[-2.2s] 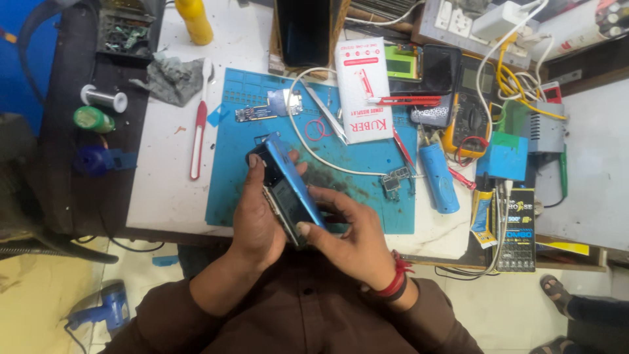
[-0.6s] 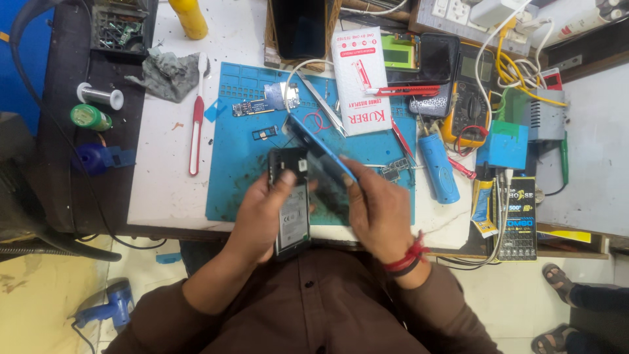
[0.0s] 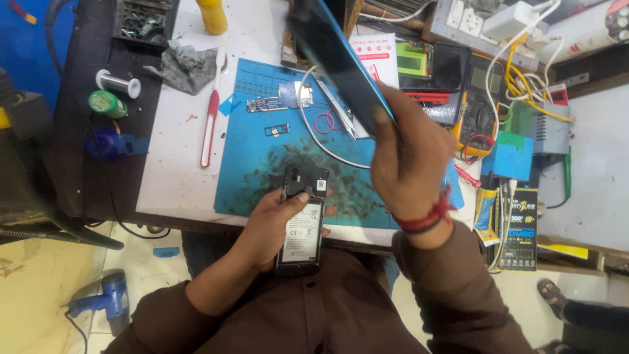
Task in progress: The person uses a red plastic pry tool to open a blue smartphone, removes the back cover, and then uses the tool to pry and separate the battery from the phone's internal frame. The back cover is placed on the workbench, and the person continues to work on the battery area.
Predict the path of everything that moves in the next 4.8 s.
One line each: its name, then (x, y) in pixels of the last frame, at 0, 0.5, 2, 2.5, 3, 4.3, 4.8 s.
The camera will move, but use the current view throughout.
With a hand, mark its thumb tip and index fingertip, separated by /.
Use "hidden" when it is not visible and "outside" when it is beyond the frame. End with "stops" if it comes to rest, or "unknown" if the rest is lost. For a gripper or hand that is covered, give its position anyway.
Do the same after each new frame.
black smartphone body with exposed battery: (303, 218) (293, 217) (335, 184) (336, 184) (337, 185) (346, 183) (346, 183)
blue phone back cover: (339, 64) (252, 85) stops
left hand: (305, 193)/(323, 186) (258, 176)/(306, 174) (308, 208)/(309, 179) (314, 207)/(306, 153) (314, 210)/(306, 154) (135, 175)/(69, 114) (102, 127)/(40, 70)
right hand: (380, 114)/(378, 90) (307, 85)/(313, 54) (359, 212)/(367, 187) (397, 187)/(407, 177) (369, 180)/(375, 169) (465, 187)/(471, 178) (468, 193)/(476, 189)

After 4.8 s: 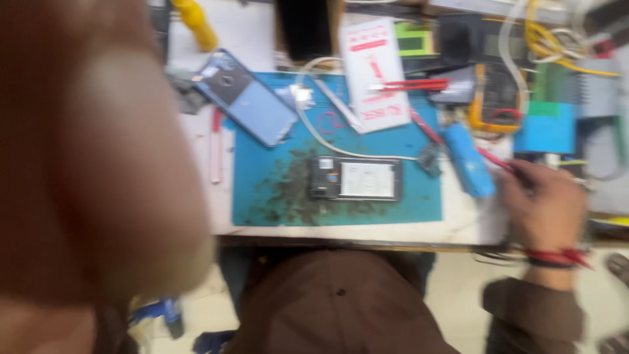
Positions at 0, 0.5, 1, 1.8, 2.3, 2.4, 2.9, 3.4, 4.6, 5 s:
red screwdriver-like pry tool: (496, 161) (567, 156) (494, 199) (391, 149) (383, 143) (381, 142) (378, 140) (367, 137) (354, 132) (357, 127)
left hand: (86, 154)/(21, 106) (372, 186)/(373, 148) (442, 214)/(422, 209) (345, 210)/(331, 145) (343, 205)/(327, 143) (342, 205)/(327, 144) (343, 205)/(329, 144) (342, 204)/(326, 142) (346, 193)/(331, 126) (346, 194)/(331, 129)
right hand: (505, 173)/(514, 168) (565, 150)/(579, 146) (497, 198)/(517, 174) (388, 149)/(405, 126) (384, 152)/(401, 127) (380, 150)/(397, 126) (366, 146)/(375, 125) (364, 143)/(360, 125) (367, 132)/(368, 107) (366, 130)/(376, 100)

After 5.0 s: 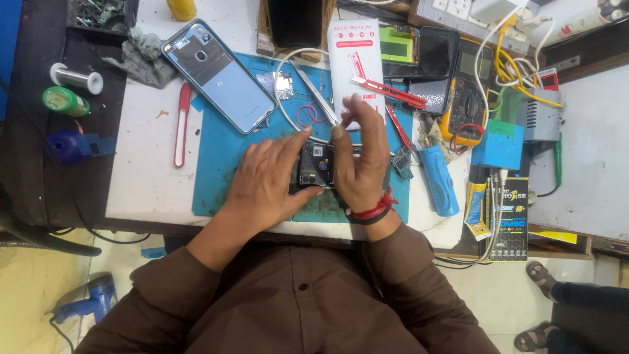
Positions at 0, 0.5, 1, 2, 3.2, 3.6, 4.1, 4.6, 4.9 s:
black smartphone body with exposed battery: (329, 167) (336, 167) (329, 166) (346, 167) (340, 170) (335, 169) (341, 171) stops
red screwdriver-like pry tool: (343, 125) (344, 125) (334, 136) (314, 143) (326, 135) (335, 139) (311, 152) (310, 148) (310, 146)
left hand: (317, 193)/(306, 127) (298, 158)/(296, 154) (305, 170)/(305, 161) (240, 119)/(247, 74) (313, 189)/(303, 128) (308, 167)/(302, 152) (302, 174)/(302, 166) (302, 175)/(300, 167) (297, 169)/(297, 160)
right hand: (342, 130)/(354, 102) (353, 126)/(372, 99) (343, 138)/(360, 113) (324, 138)/(314, 124) (322, 140)/(328, 117) (348, 141)/(364, 115) (314, 154)/(316, 146) (310, 153)/(310, 143) (317, 145)/(310, 131)

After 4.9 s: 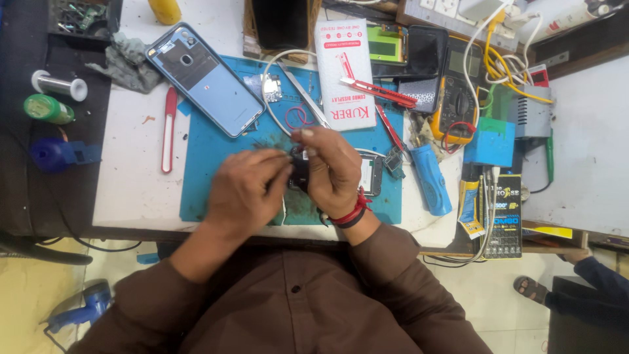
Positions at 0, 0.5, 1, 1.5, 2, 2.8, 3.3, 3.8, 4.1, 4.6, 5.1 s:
red screwdriver-like pry tool: (300, 147) (305, 139) (303, 139) (302, 138) (340, 139) (344, 179) (330, 193) (317, 192) (330, 184) stops
left hand: (288, 170)/(288, 160) (291, 180)/(277, 111) (306, 196)/(276, 112) (305, 199)/(279, 113) (294, 164)/(291, 155) (295, 169)/(298, 156) (295, 169)/(297, 155) (282, 158)/(287, 141) (249, 131)/(255, 87) (308, 195)/(304, 132) (309, 195)/(303, 135)
right hand: (307, 145)/(299, 131) (309, 140)/(302, 124) (301, 139)/(297, 120) (314, 133)/(305, 117) (353, 145)/(372, 120) (353, 185)/(369, 168) (318, 198)/(337, 199) (325, 200)/(324, 198) (335, 192)/(334, 182) (335, 190)/(340, 180) (342, 187)/(339, 178)

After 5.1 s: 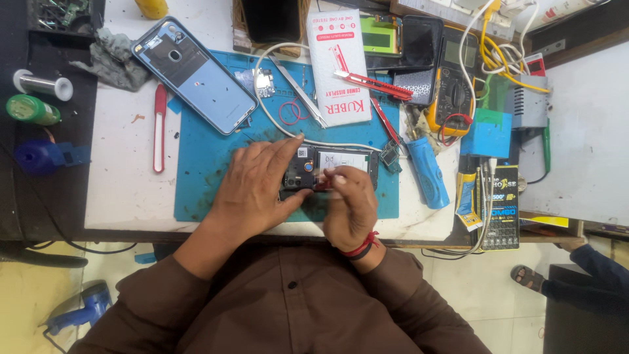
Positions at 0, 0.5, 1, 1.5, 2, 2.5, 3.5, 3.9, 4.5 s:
red screwdriver-like pry tool: (324, 184) (340, 171) (314, 175) (301, 182) (288, 191) (277, 186) hidden hidden (295, 177)
left hand: (305, 195)/(298, 133) (306, 197)/(306, 159) (281, 157)/(284, 142) (286, 166)/(289, 152) (285, 171)/(290, 157) (222, 133)/(228, 83) (282, 193)/(288, 134) (285, 195)/(288, 134) (290, 198)/(287, 137)
right hand: (338, 186)/(335, 177) (353, 175)/(370, 151) (322, 182)/(335, 162) (304, 188)/(314, 178) (285, 196)/(288, 192) (282, 198)/(265, 198) (288, 183)/(277, 174) (289, 187)/(283, 179) (305, 176)/(306, 157)

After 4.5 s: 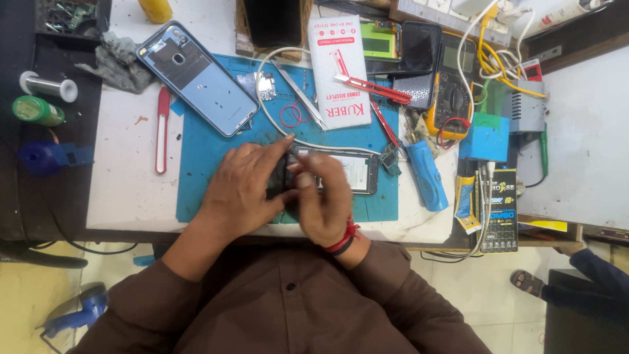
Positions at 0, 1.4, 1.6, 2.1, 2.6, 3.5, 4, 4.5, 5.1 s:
red screwdriver-like pry tool: (297, 177) hidden hidden (307, 161) (308, 161) (332, 146) (338, 152) (318, 164) (303, 163)
left hand: (292, 198)/(289, 137) (295, 200)/(290, 143) (294, 201)/(290, 145) (297, 201)/(292, 140) (295, 201)/(290, 142) (293, 184)/(292, 176) stops
right hand: (307, 176)/(308, 157) (300, 166)/(299, 149) (302, 165)/(299, 147) (311, 159)/(315, 140) (317, 163)/(314, 146) (342, 149)/(360, 130) (348, 154)/(368, 134) (315, 163)/(325, 154) (300, 161)/(309, 149)

